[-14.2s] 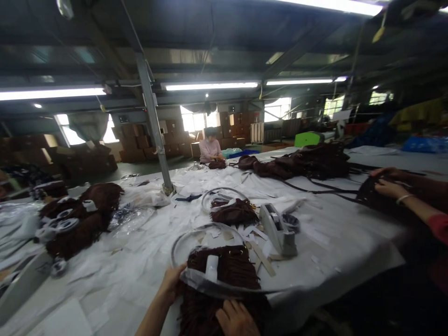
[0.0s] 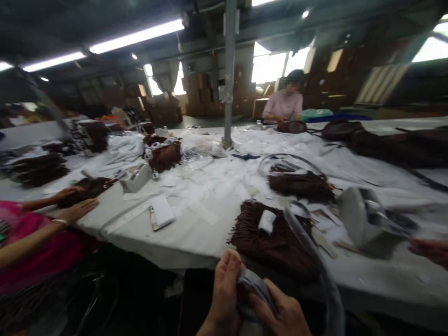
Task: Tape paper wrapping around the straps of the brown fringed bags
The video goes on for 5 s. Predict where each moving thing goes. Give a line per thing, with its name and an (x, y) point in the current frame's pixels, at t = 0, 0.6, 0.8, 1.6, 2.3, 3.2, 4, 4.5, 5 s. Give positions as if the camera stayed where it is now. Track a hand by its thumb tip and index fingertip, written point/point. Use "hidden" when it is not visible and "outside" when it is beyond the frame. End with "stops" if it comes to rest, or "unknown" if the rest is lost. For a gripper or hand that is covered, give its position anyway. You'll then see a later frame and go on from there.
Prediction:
paper-wrapped bag strap: (253, 287) (258, 302) (255, 295) (259, 308) (267, 308) (276, 247) (293, 148) (284, 179) (269, 180)
left hand: (236, 252)/(239, 265) (261, 279)/(258, 278) (272, 292)/(265, 286) (278, 308)/(273, 285) (274, 301)/(271, 292) (289, 238)/(272, 213) (342, 142)/(314, 126) (336, 163)/(311, 159) (294, 155)/(275, 165)
right hand: (253, 295)/(257, 309) (253, 309)/(257, 310) (248, 313)/(253, 302) (255, 319)/(262, 315) (254, 326)/(262, 311) (269, 247)/(271, 239) (290, 159)/(283, 148) (283, 182)/(281, 171) (306, 172)/(314, 178)

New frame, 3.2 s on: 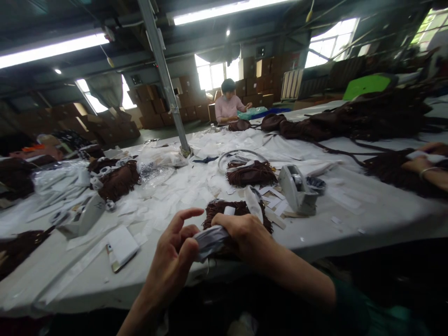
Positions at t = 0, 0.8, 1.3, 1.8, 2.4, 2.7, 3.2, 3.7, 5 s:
paper-wrapped bag strap: (210, 241) (192, 154) (207, 178) (198, 182) (213, 185) (219, 188) (219, 185) (197, 191) (193, 205)
left hand: (201, 233)/(202, 212) (215, 144)/(203, 133) (230, 157)/(224, 156) (208, 157)/(205, 166) (212, 157)/(212, 162) (229, 174)/(225, 170) (237, 182)/(232, 178) (197, 164)/(196, 169) (193, 179)/(191, 180)
right hand: (212, 242)/(213, 234) (193, 163)/(193, 154) (210, 181)/(210, 171) (224, 168)/(237, 169) (211, 194)/(217, 188) (213, 200)/(218, 188) (224, 194)/(225, 188) (265, 192)/(264, 193) (214, 183)/(218, 195)

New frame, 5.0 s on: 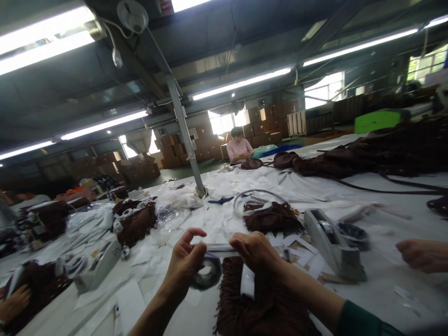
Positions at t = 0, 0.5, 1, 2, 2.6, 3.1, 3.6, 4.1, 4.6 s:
brown fringed bag: (262, 301) (262, 301) (262, 301) (262, 301) (262, 301) (262, 301) (264, 292) (264, 302) (264, 302)
paper-wrapped bag strap: (206, 267) (230, 267) (236, 268) (242, 265) (245, 283) (249, 276) (223, 260) (240, 268) (240, 256)
left hand: (207, 239)/(204, 236) (242, 271)/(240, 258) (248, 267)/(242, 252) (236, 250)/(237, 249) (258, 285)/(255, 288) (253, 268)/(247, 282) (218, 243)/(214, 257) (234, 249)/(233, 260) (231, 241)/(238, 257)
right hand: (226, 242)/(232, 253) (234, 276)/(235, 275) (241, 276)/(241, 273) (240, 278)/(244, 272) (258, 281)/(253, 287) (251, 286)/(250, 265) (268, 326)/(259, 323) (242, 247)/(243, 250) (244, 255)/(246, 258)

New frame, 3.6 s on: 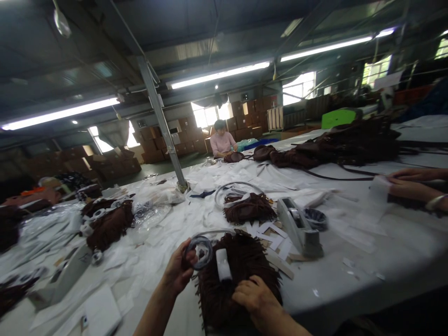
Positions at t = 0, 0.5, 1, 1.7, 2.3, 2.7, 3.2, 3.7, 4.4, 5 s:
brown fringed bag: (238, 278) (237, 294) stops
paper-wrapped bag strap: (199, 253) (214, 260) (215, 247) (222, 258) (219, 257) (222, 259) (228, 268) (228, 271) (223, 265) (231, 274)
small cardboard strip: hidden hidden hidden hidden hidden hidden (260, 254) (268, 257) (236, 283) (215, 267)
left hand: (194, 237)/(190, 251) (209, 242)/(208, 252) (207, 234)/(213, 249) (217, 252)/(221, 261) (212, 241)/(212, 256) (214, 250)/(215, 262) (223, 277)/(226, 271) (214, 282)/(215, 276) (214, 267)/(218, 277) (219, 277)/(210, 259)
right hand: (241, 309)/(233, 307) (216, 239)/(219, 241) (220, 246)/(223, 249) (223, 264)/(223, 244) (233, 240)/(234, 232) (249, 261)/(250, 251) (222, 286)/(219, 260) (268, 261)/(269, 259) (239, 280)/(240, 290) (222, 282)/(220, 287)

